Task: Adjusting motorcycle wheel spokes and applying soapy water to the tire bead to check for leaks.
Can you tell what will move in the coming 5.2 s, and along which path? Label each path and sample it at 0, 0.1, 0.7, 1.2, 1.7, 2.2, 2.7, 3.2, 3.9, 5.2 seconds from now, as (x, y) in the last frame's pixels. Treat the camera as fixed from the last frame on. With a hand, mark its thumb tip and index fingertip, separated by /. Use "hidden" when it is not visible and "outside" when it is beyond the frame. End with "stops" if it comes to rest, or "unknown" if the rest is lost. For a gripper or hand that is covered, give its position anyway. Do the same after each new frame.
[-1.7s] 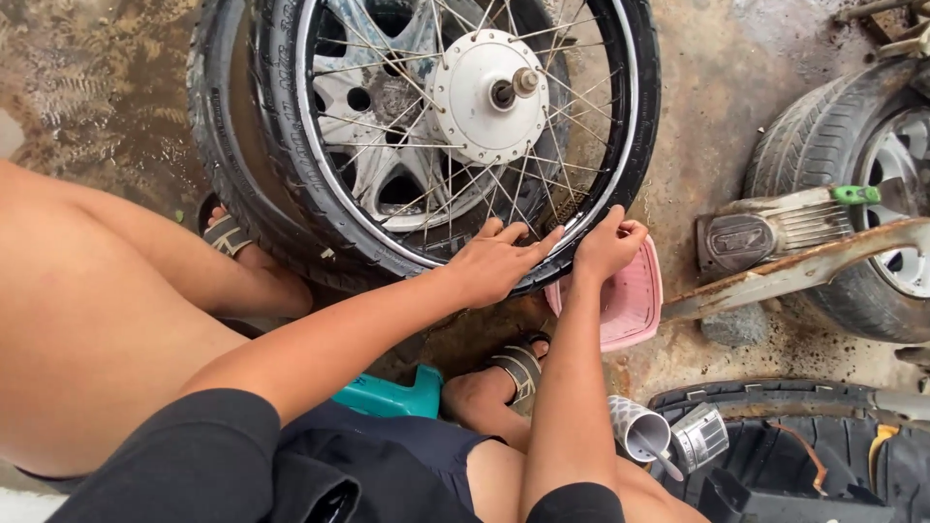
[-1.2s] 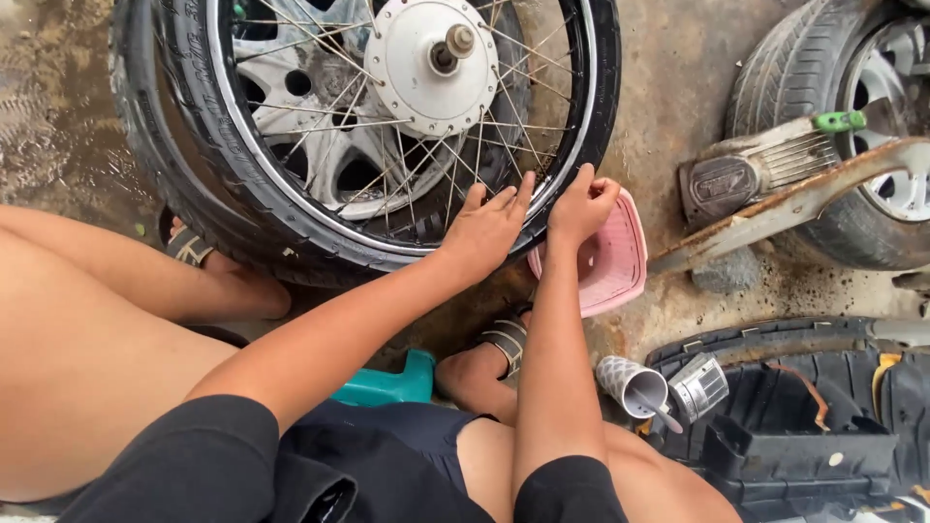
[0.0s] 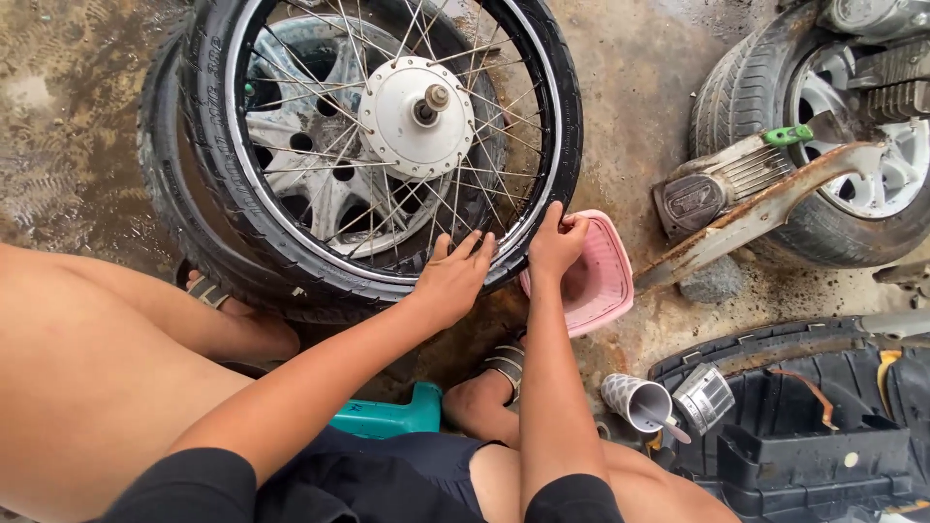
left hand: (470, 278)/(492, 238) (475, 271)/(495, 236) (472, 278)/(489, 250) (473, 278)/(483, 265) (471, 280)/(480, 266) (463, 280)/(470, 269) (454, 284)/(467, 274) (446, 281)/(462, 273) (472, 279)/(478, 269) (471, 276)/(473, 264)
right hand: (555, 206)/(563, 225) (556, 204)/(565, 223) (557, 207)/(565, 227) (557, 207)/(561, 228) (560, 207)/(562, 223) (546, 195)/(560, 214) (545, 195)/(560, 214) (544, 194)/(559, 214) (544, 194)/(559, 213) (537, 191)/(558, 211)

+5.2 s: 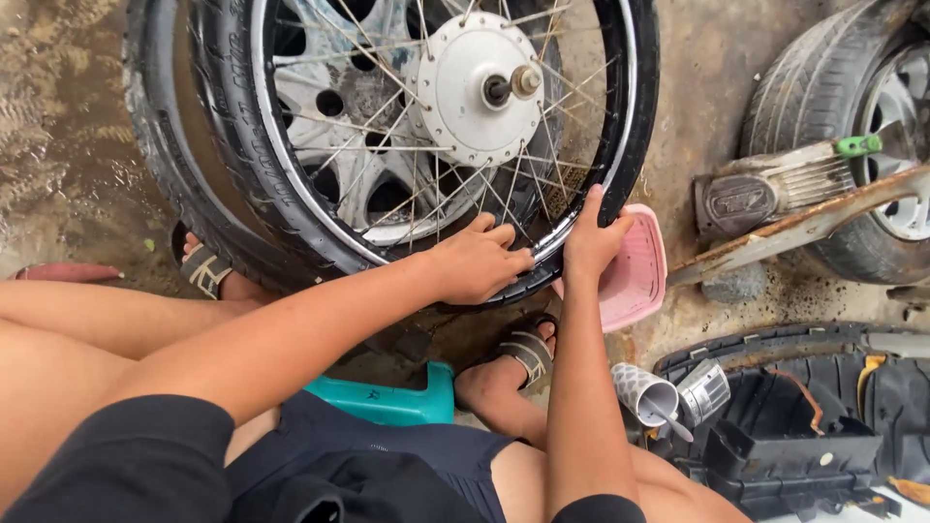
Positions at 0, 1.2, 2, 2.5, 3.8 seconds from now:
left hand: (518, 278)/(519, 263) (508, 286)/(525, 262) (527, 283)/(526, 264) (541, 288)/(550, 252) (524, 289)/(538, 258)

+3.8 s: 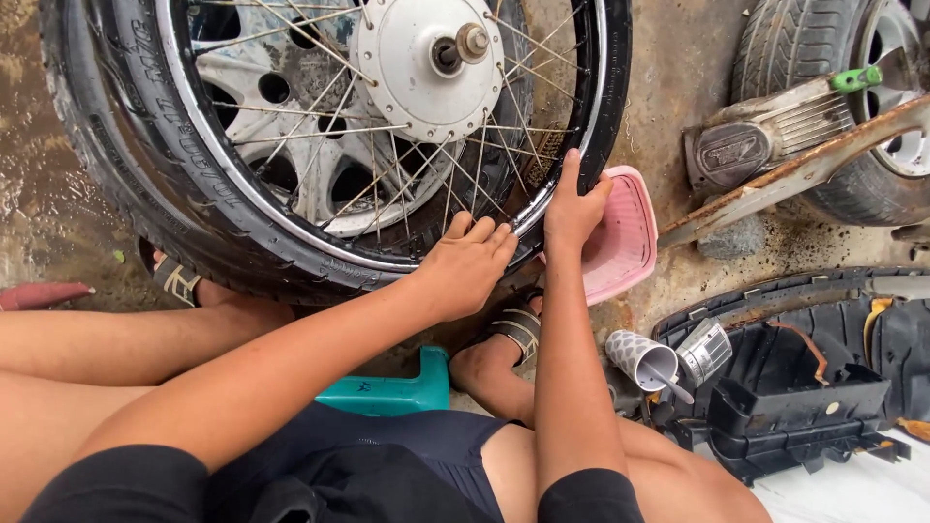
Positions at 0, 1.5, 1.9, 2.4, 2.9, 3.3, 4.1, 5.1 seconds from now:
left hand: (501, 270)/(513, 236) (468, 263)/(495, 233) (468, 276)/(484, 252) (456, 278)/(458, 262) (431, 238)/(443, 227) (438, 256)/(438, 260) (471, 263)/(472, 259) (469, 264)/(472, 258)
right hand: (573, 148)/(586, 171) (574, 153)/(577, 177) (567, 153)/(575, 175) (569, 150)/(582, 174) (573, 150)/(581, 176) (578, 153)/(584, 180) (599, 233)/(611, 238) (612, 208)/(594, 210)

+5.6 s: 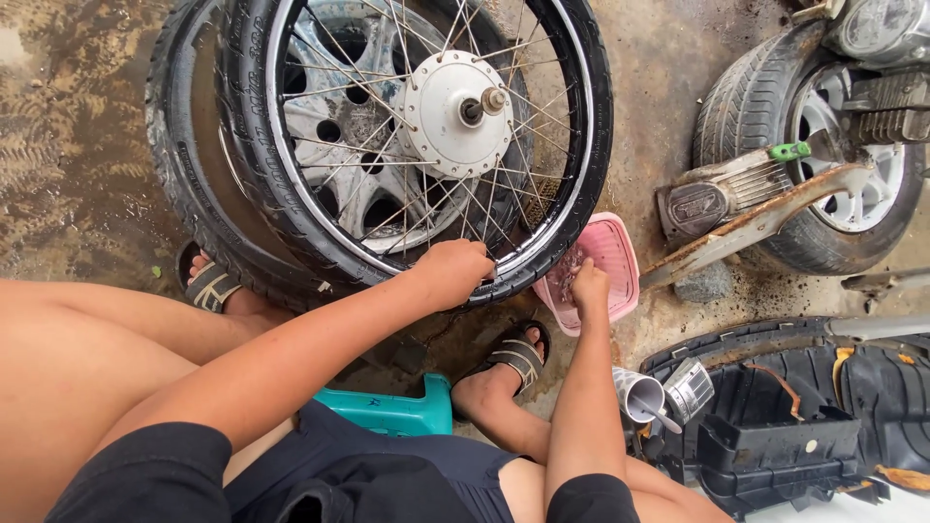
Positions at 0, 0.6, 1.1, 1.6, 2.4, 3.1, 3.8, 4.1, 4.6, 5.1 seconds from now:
left hand: (476, 284)/(479, 278) (497, 266)/(497, 272) (480, 270)/(464, 280) (481, 272)/(466, 280) (485, 279)/(486, 284) (468, 277)/(472, 286) (489, 270)/(501, 272) (496, 271)/(498, 279) (498, 276)/(489, 280) (474, 281)/(470, 287)
right hand: (584, 262)/(564, 277) (684, 282)/(667, 282) unknown

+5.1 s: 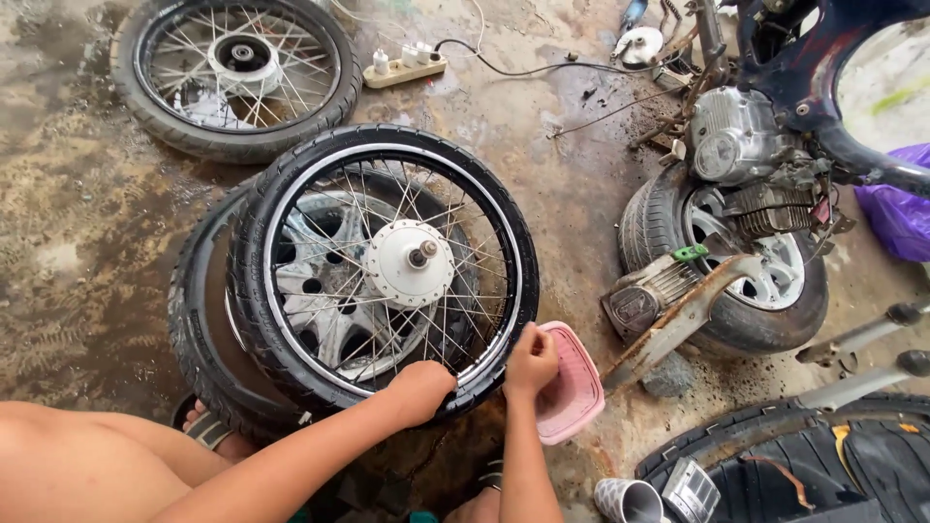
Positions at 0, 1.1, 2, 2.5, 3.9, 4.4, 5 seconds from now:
left hand: (438, 394)/(436, 400) (428, 397)/(439, 402) (458, 384)/(471, 381) (456, 384)/(468, 384) (453, 379)/(464, 382) (446, 385)/(455, 387) (446, 382)/(457, 385)
right hand: (524, 329)/(520, 339) (528, 395)/(522, 389) (539, 375)/(533, 384) (529, 346)/(527, 351) (534, 358)/(536, 357) unknown

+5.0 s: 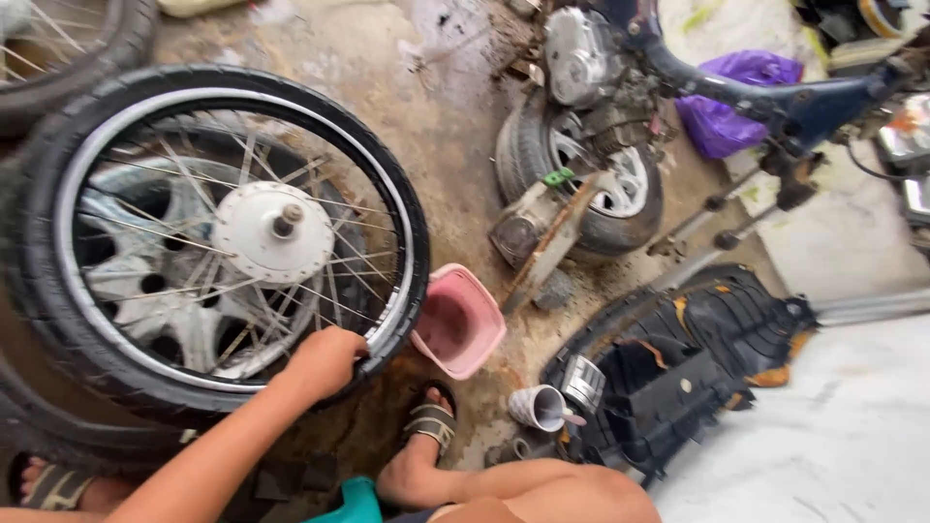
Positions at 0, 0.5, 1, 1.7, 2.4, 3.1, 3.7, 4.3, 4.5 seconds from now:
spoked motorcycle wheel with black tire and white hub: (250, 237) (263, 232) (271, 230) (274, 234) (272, 231) (263, 230) stops
left hand: (354, 353)/(366, 352) (343, 355)/(365, 352) (355, 362)/(375, 343) (362, 378)/(371, 340) (405, 355)/(373, 333) (403, 352)/(372, 336) (401, 360)/(374, 337) (417, 354)/(376, 328) (411, 363)/(377, 329)
right hand: (144, 495)/(112, 477) (427, 272)/(429, 269) (425, 280)/(432, 278) stops

